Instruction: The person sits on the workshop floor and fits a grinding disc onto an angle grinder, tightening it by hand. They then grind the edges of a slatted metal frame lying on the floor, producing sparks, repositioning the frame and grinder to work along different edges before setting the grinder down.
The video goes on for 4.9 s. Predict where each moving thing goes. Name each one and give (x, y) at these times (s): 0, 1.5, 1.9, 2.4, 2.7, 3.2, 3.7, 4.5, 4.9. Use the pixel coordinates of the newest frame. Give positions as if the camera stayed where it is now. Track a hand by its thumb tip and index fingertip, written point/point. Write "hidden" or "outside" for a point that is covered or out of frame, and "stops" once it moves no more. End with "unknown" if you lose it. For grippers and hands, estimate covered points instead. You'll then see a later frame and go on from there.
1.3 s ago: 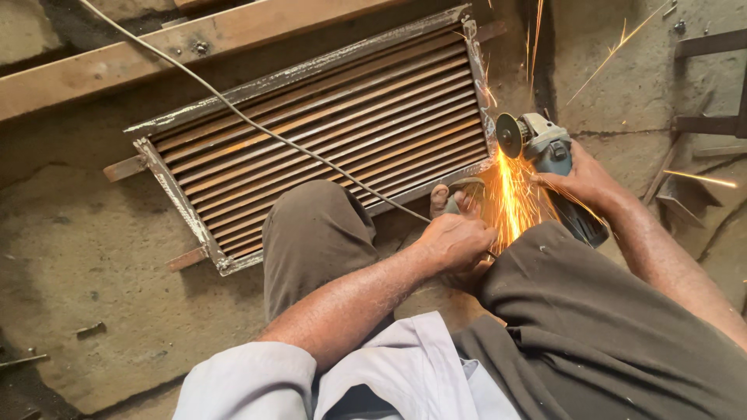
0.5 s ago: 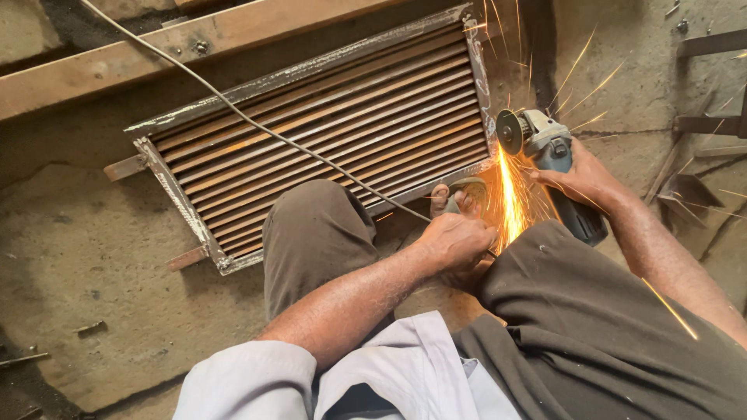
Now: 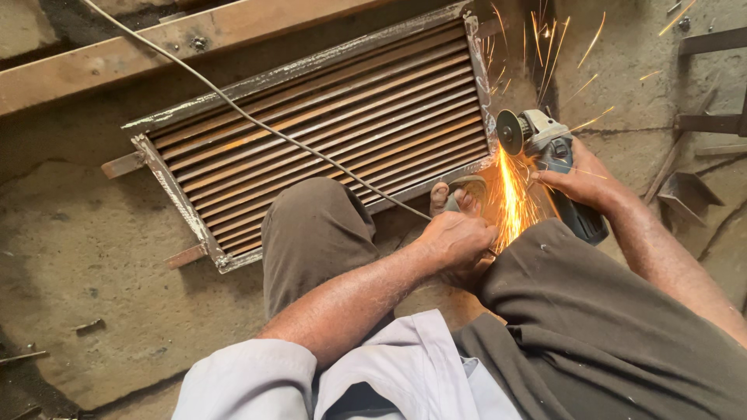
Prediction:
left hand: (478, 251)/(481, 243) (485, 252)/(484, 243) (486, 253)/(485, 243) (485, 251)/(484, 243) (486, 251)/(484, 243) (485, 250)/(485, 242) (489, 267)/(485, 248) (485, 253)/(486, 245) (485, 254)/(485, 245)
right hand: (535, 177)/(559, 140) (540, 189)/(560, 149) (538, 190)/(559, 149) (538, 190)/(561, 146) (538, 187)/(559, 146) (536, 182)/(559, 140) (542, 195)/(563, 149) (536, 182)/(561, 139) (536, 179)/(556, 142)

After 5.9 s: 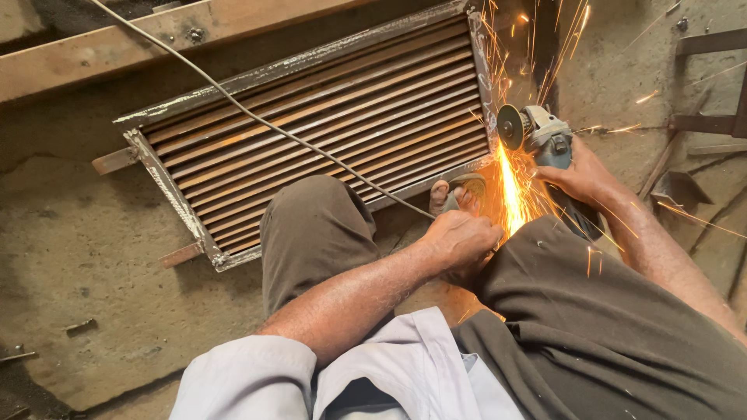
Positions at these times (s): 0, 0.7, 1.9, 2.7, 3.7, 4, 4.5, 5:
angle grinder: (557, 161) (561, 164) (558, 174) (556, 170) (556, 166) (566, 163) (603, 80) (419, 8)
grey power cord: (278, 129) (280, 130) (281, 130) (281, 130) (279, 130) (282, 129) (304, 168) (254, 239)
left hand: (484, 248)/(484, 242) (485, 251)/(486, 240) (487, 254)/(485, 241) (485, 249)/(486, 241) (483, 242)/(484, 238) (476, 246)/(476, 234) (460, 190)/(449, 182) (462, 151)/(409, 108)
right hand: (532, 174)/(550, 134) (538, 176)/(561, 135) (537, 188)/(556, 144) (534, 183)/(552, 139) (530, 178)/(553, 137) (547, 173)/(569, 139) (587, 86)/(586, 87) (398, 24)/(403, 23)

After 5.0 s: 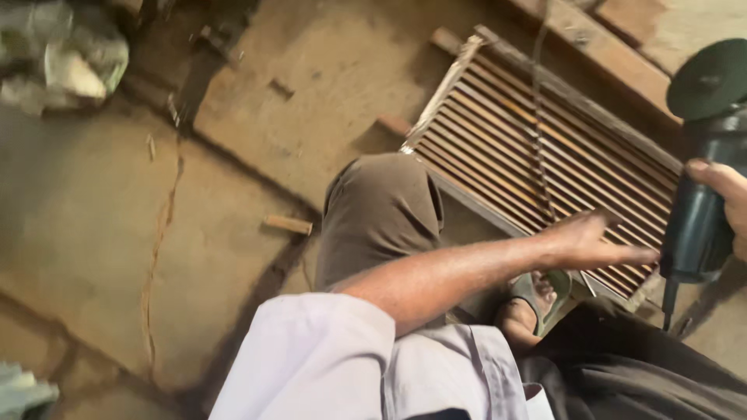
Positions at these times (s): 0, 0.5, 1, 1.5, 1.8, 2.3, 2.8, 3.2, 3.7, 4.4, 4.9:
angle grinder: (707, 163) (485, 107) (389, 193) (391, 191) (395, 189) (398, 184) (387, 192) (395, 185) (401, 182) stops
grey power cord: (539, 146) (498, 143) stops
left hand: (665, 261)/(618, 211) (501, 181)/(480, 126) (379, 252)/(360, 199) (376, 246)/(359, 200) (377, 244)/(362, 197) (386, 243)/(370, 196) (382, 250)/(357, 212) (382, 244)/(364, 208) (396, 241)/(374, 202) (395, 241)/(372, 205) (389, 244)/(369, 207)
right hand: (684, 157)/(678, 163) (465, 111)/(472, 112) (369, 198)/(373, 196) (369, 196)/(373, 198) (372, 195)/(377, 196) (376, 194)/(381, 193) (368, 204)/(376, 201) (375, 195)/(380, 195) (379, 194)/(385, 193) stops

